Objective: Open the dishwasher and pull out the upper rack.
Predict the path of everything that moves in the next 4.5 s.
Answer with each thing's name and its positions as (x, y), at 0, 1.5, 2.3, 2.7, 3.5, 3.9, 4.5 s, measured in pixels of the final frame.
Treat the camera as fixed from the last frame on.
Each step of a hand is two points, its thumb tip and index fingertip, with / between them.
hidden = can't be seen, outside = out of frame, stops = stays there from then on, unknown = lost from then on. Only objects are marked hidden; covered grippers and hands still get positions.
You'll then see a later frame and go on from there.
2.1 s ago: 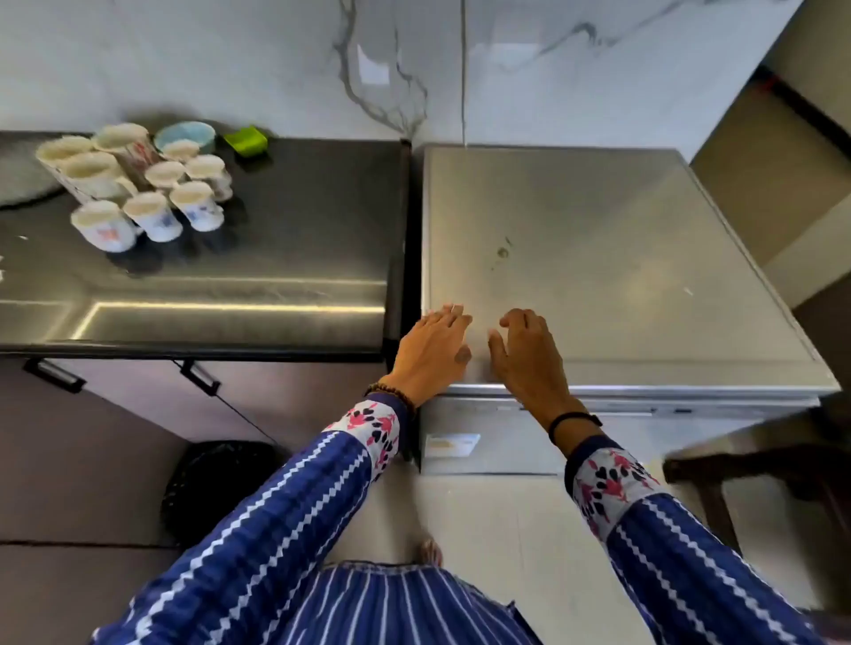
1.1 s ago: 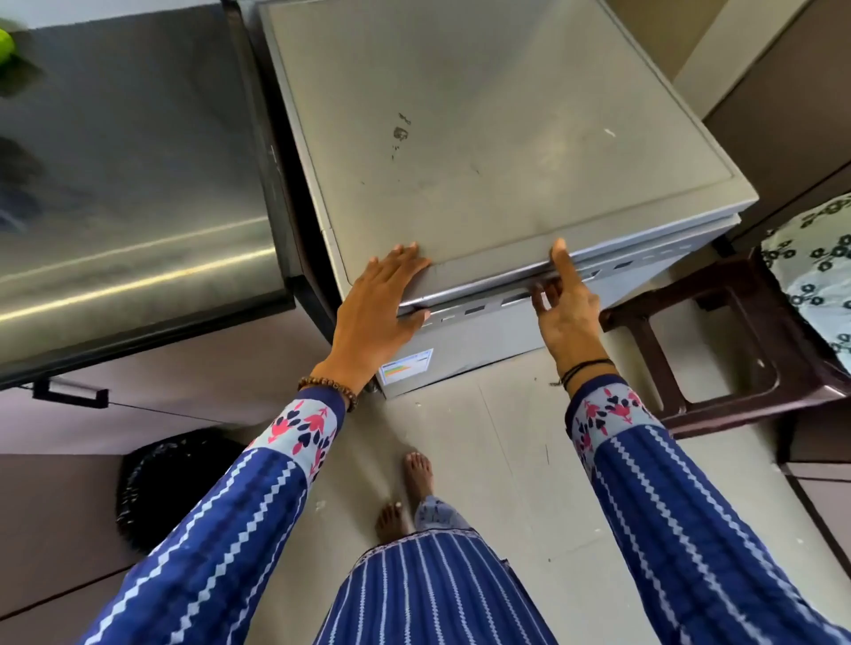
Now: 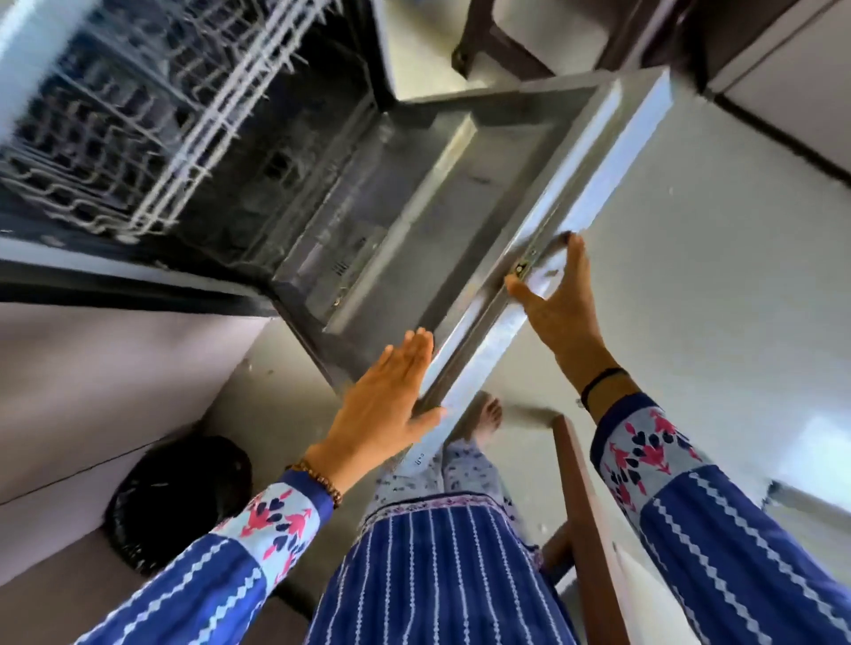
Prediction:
steel dishwasher door: (445, 246) (432, 270) (431, 283) stops
wire upper dishwasher rack: (153, 93) (153, 93) (153, 93) (153, 93) (209, 79) (252, 121) (299, 145)
left hand: (449, 407)/(427, 328) (491, 374)/(511, 364) (446, 310)/(441, 275) (286, 245)/(260, 194) (197, 238)/(201, 195) (277, 295)/(284, 259) (340, 326)/(347, 312)
right hand: (508, 278)/(552, 241) (548, 349)/(548, 315) (450, 285)/(447, 276) (296, 211)/(286, 189) (274, 150)/(248, 109) (358, 218)/(341, 187) (410, 244)/(394, 248)

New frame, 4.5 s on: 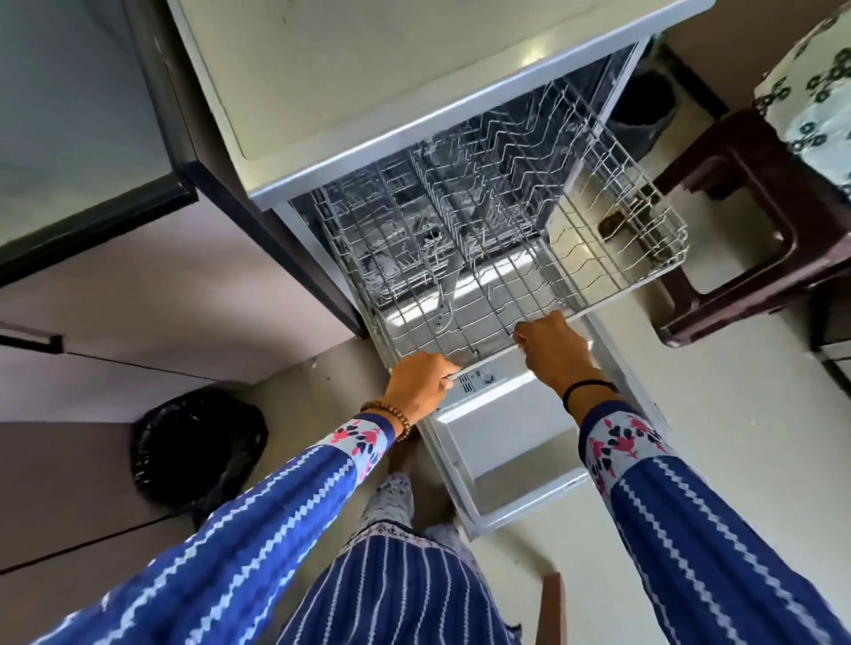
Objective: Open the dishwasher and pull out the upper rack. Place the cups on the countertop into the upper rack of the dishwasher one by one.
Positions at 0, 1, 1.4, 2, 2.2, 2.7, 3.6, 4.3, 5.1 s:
wire upper dishwasher rack: (485, 239) (502, 285) (526, 295) stops
small white cup with blue flowers: hidden hidden outside outside outside outside outside outside (408, 251)
left hand: (448, 375)/(457, 368) (482, 459)/(490, 438) (352, 386)/(356, 359) outside outside outside outside outside (381, 283)/(379, 246)
right hand: (533, 345)/(517, 342) (545, 438)/(540, 415) (378, 386)/(381, 378) outside outside outside outside outside/(59, 246) (396, 268)/(416, 248)

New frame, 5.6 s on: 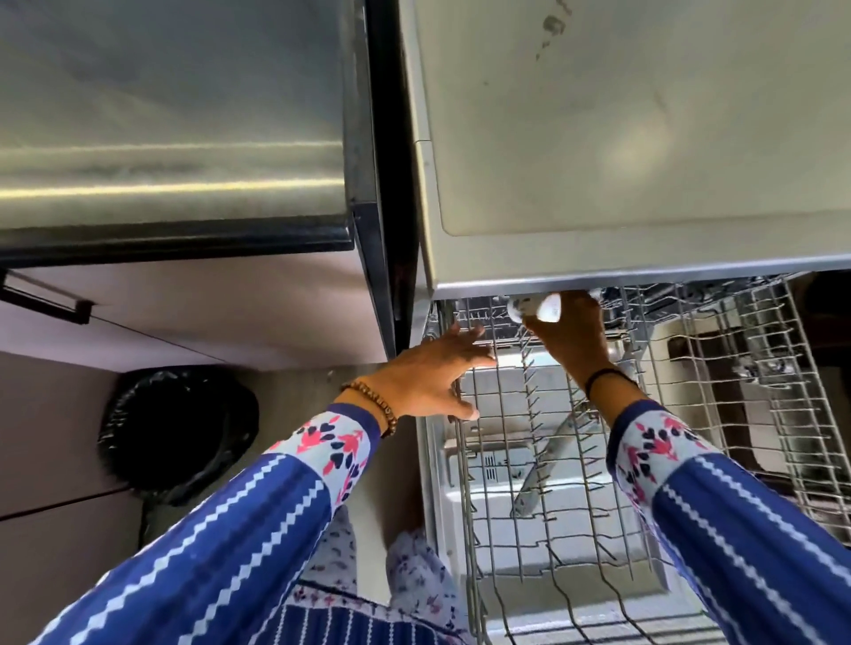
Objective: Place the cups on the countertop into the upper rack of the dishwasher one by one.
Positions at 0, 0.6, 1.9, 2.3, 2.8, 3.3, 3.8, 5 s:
small white cup with blue flowers: outside outside outside outside outside outside (63, 201) (542, 359)
left hand: (481, 413)/(498, 354) (481, 412)/(501, 358) outside outside outside outside (71, 249)/(66, 115) (495, 417)/(492, 330)
right hand: (512, 312)/(545, 302) (509, 346)/(528, 292) outside outside outside outside (45, 273)/(138, 183) (544, 347)/(557, 349)

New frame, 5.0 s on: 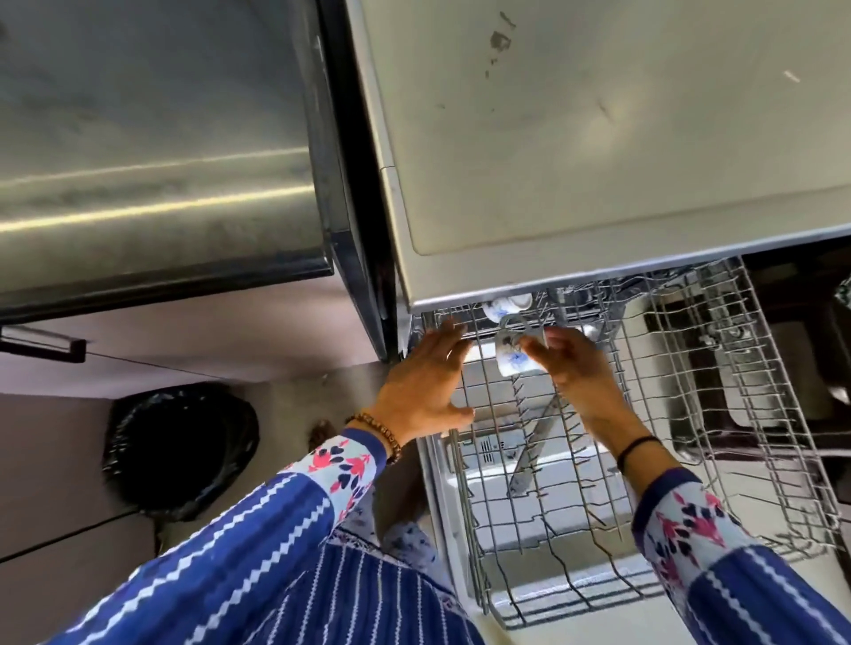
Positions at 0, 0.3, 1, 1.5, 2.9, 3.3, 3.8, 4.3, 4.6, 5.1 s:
small white cup with blue flowers: (520, 352) (516, 335) (503, 346) (511, 342) stops
small white cup with pink flower: hidden hidden hidden hidden outside outside outside (378, 359) (543, 425) (581, 316)
left hand: (481, 411)/(471, 330) (471, 430)/(451, 328) (470, 432)/(454, 330) (441, 408)/(427, 334) outside outside outside (413, 417)/(382, 320) (570, 466)/(558, 417) (485, 375)/(491, 337)
right hand: (520, 342)/(533, 341) (510, 349)/(524, 319) (506, 364)/(509, 329) (445, 390)/(448, 366) outside outside outside (429, 349)/(415, 320) (558, 410)/(535, 390) (552, 322)/(586, 303)

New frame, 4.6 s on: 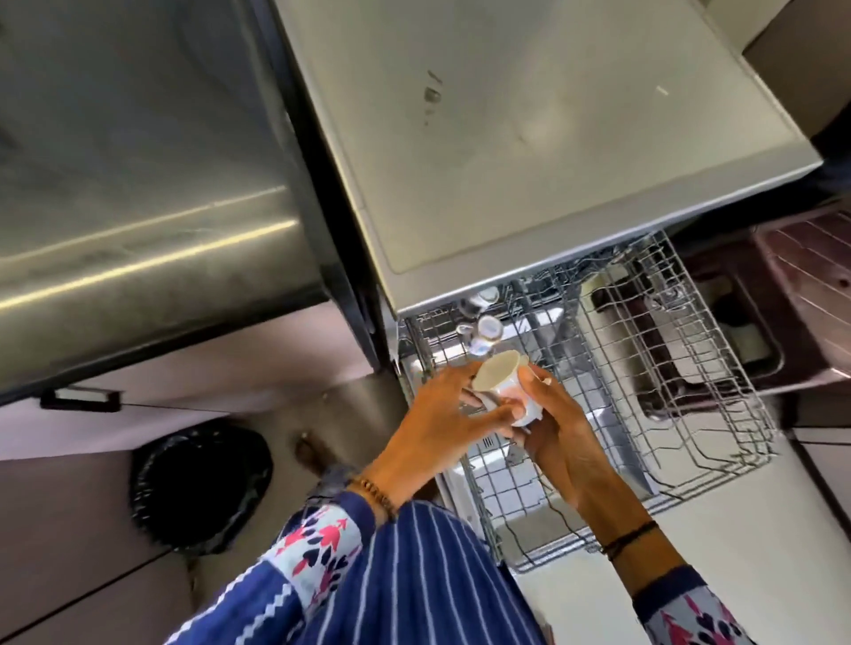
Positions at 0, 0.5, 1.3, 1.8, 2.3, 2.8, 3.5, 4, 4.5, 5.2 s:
small white cup with pink flower: (508, 387) (537, 300) (519, 290) (509, 288) (507, 289) stops
left hand: (531, 413)/(518, 379) (465, 363)/(466, 330) (473, 329)/(483, 291) (474, 333)/(478, 291) (472, 334)/(473, 296) (470, 335)/(470, 295) (477, 341)/(476, 300) (387, 394)/(379, 342) outside outside
right hand: (518, 375)/(503, 364) (514, 309)/(541, 289) (505, 302)/(530, 275) (498, 302)/(512, 273) (496, 301)/(514, 270) (496, 302)/(506, 276) (502, 321)/(511, 306) (390, 374)/(385, 365) outside outside

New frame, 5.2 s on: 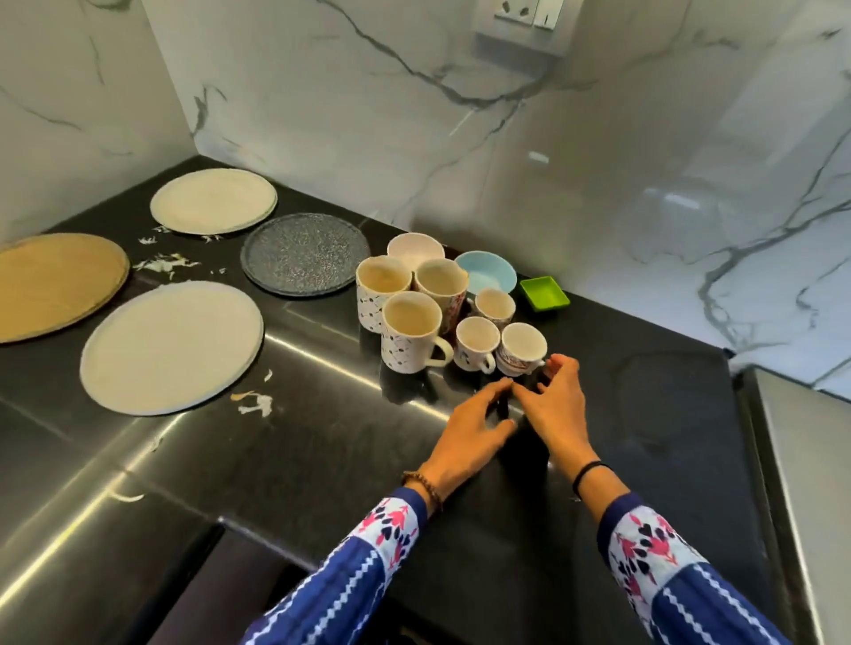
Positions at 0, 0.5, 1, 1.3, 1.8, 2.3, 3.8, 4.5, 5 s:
small white cup with brown patterned band: (521, 350) (522, 351) (568, 425) (708, 607) outside outside outside hidden hidden
left hand: (514, 426)/(514, 381) (516, 411)/(497, 362) (536, 450)/(538, 420) (658, 600)/(672, 570) outside outside outside outside (456, 446)/(457, 418)
right hand: (508, 387)/(545, 359) (503, 371)/(533, 340) (550, 445)/(587, 420) (692, 642)/(721, 595) outside outside outside outside (499, 431)/(506, 421)

